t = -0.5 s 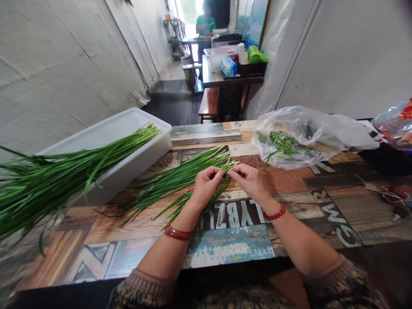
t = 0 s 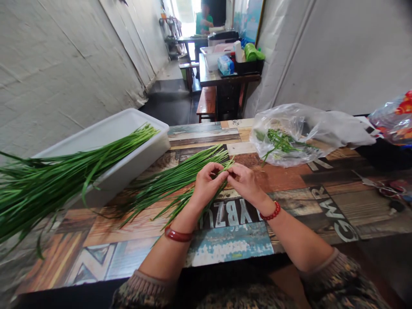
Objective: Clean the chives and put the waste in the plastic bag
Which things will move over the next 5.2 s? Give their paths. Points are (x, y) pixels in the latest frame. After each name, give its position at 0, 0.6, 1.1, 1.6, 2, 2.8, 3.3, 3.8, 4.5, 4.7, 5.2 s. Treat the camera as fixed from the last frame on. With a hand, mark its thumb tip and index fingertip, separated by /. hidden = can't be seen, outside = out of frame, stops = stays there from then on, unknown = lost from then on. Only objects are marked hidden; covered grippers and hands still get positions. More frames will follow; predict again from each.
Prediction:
small bunch of green chives: (194, 192) (205, 192) (208, 189) (209, 189) (206, 190) (195, 191) (196, 191) (203, 189) (183, 186) stops
left hand: (226, 173)/(224, 173) (209, 161)/(208, 166) (219, 167)/(218, 170) (216, 165)/(213, 169) (211, 165)/(209, 173) (223, 175)/(218, 184) (223, 174)/(218, 182) (211, 165)/(214, 167) (205, 175)/(207, 179) (207, 174)/(208, 174) (203, 162)/(206, 163)
right hand: (227, 174)/(226, 178) (243, 161)/(241, 169) (224, 175)/(223, 179) (245, 158)/(243, 166) (239, 166)/(235, 166) (233, 169)/(231, 169) (236, 162)/(235, 167) (243, 163)/(236, 163) (240, 165)/(239, 169) (239, 166)/(236, 167) (233, 173)/(232, 175)

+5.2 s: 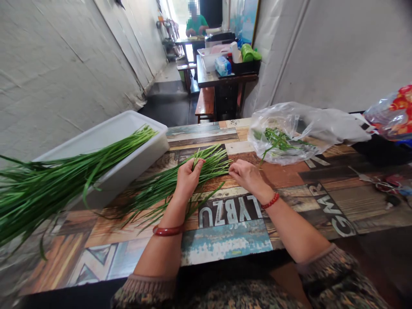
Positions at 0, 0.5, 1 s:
small bunch of green chives: (182, 185) (186, 188) (188, 190)
left hand: (202, 161)/(205, 162) (212, 165)/(216, 166) (220, 171)/(223, 173)

